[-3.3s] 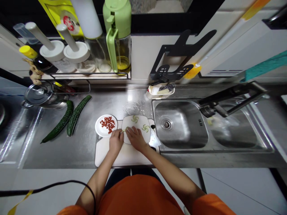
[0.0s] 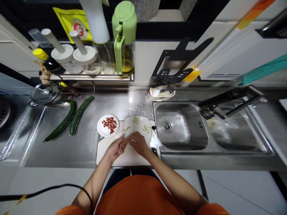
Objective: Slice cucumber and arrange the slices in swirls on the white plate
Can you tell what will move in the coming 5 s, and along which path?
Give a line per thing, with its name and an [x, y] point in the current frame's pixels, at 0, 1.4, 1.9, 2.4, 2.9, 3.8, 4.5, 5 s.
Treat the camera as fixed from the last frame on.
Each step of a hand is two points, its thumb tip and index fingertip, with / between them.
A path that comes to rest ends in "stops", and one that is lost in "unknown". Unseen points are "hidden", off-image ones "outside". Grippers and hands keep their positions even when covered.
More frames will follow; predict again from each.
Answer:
thin cucumber slice: [124, 140] [128, 129] stops
right hand: [128, 139]/[126, 140] [130, 130]/[128, 131] [130, 130]/[128, 131] [130, 130]/[128, 131] [131, 132]/[129, 132] [131, 138]/[129, 139] stops

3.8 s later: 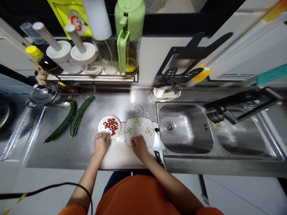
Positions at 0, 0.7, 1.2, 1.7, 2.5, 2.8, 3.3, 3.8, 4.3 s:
red goji berry: hidden [111, 132] [112, 134] [123, 137] [128, 132] [130, 132] hidden hidden hidden
left hand: [109, 136]/[111, 135] [112, 134]/[114, 134] [111, 135]/[111, 136] [123, 138]/[123, 138] [129, 133]/[129, 133] stops
right hand: [133, 141]/[131, 142] [133, 142]/[131, 144] [133, 141]/[131, 143] [127, 138]/[124, 136] [136, 135]/[133, 134] [134, 133]/[131, 133] [132, 133]/[129, 132] [132, 133]/[130, 132] [136, 132]/[133, 131]

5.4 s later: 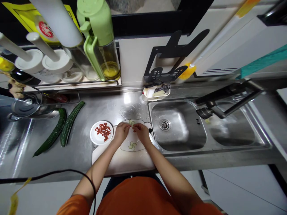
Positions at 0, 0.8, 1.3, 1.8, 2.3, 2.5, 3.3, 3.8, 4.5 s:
red goji berry: hidden hidden hidden hidden hidden hidden hidden [107, 139] [114, 141]
left hand: [129, 126]/[131, 126] [130, 124]/[131, 125] [130, 124]/[131, 124] [117, 132]/[119, 132] [104, 139]/[105, 140] [104, 138]/[105, 139] [103, 140]/[105, 142] [104, 140]/[105, 142] [111, 140]/[111, 142]
right hand: [134, 127]/[133, 126] [136, 127]/[132, 124] [136, 127]/[132, 124] [136, 131]/[133, 130] [133, 139]/[129, 139] [132, 142]/[129, 142] [127, 144]/[125, 145] [109, 140]/[108, 140] [115, 143]/[114, 143]

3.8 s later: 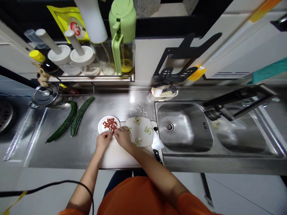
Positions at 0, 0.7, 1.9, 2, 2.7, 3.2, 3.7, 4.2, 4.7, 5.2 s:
red goji berry: [113, 133] [121, 135] [148, 134] [149, 133] [151, 129] [150, 129] stops
left hand: [111, 133]/[112, 136] [118, 133]/[118, 136] [148, 134]/[147, 135] [148, 132]/[147, 134] [149, 129]/[149, 131] [149, 128]/[149, 130] [145, 129]/[145, 130] [138, 142]/[139, 143] [136, 144]/[137, 144] [137, 143]/[139, 143]
right hand: [116, 134]/[115, 134] [123, 136]/[122, 136] [151, 136]/[149, 137] [152, 135]/[149, 135] [153, 133]/[149, 131] [153, 133]/[149, 131] [153, 138]/[151, 136] [140, 142]/[139, 143] [139, 143]/[138, 143] [142, 142]/[140, 142]

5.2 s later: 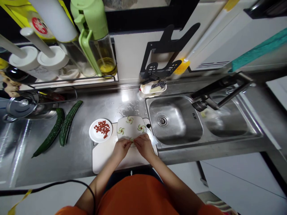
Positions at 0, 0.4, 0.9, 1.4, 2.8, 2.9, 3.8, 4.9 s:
white square plate: [131, 131] [131, 131] [131, 131] [131, 131] [132, 131] [132, 131] [127, 131] [123, 135]
left hand: [130, 143]/[132, 143] [130, 142]/[133, 142] [130, 143]/[132, 143] [130, 142]/[132, 143] [123, 142]/[121, 138] [124, 142]/[121, 138] [118, 144]/[116, 139] [111, 152]/[110, 144]
right hand: [135, 141]/[134, 142] [135, 141]/[133, 142] [135, 141]/[134, 142] [135, 141]/[134, 142] [146, 137]/[145, 134] [146, 137]/[145, 135] [140, 136]/[143, 135] [134, 140]/[138, 133]

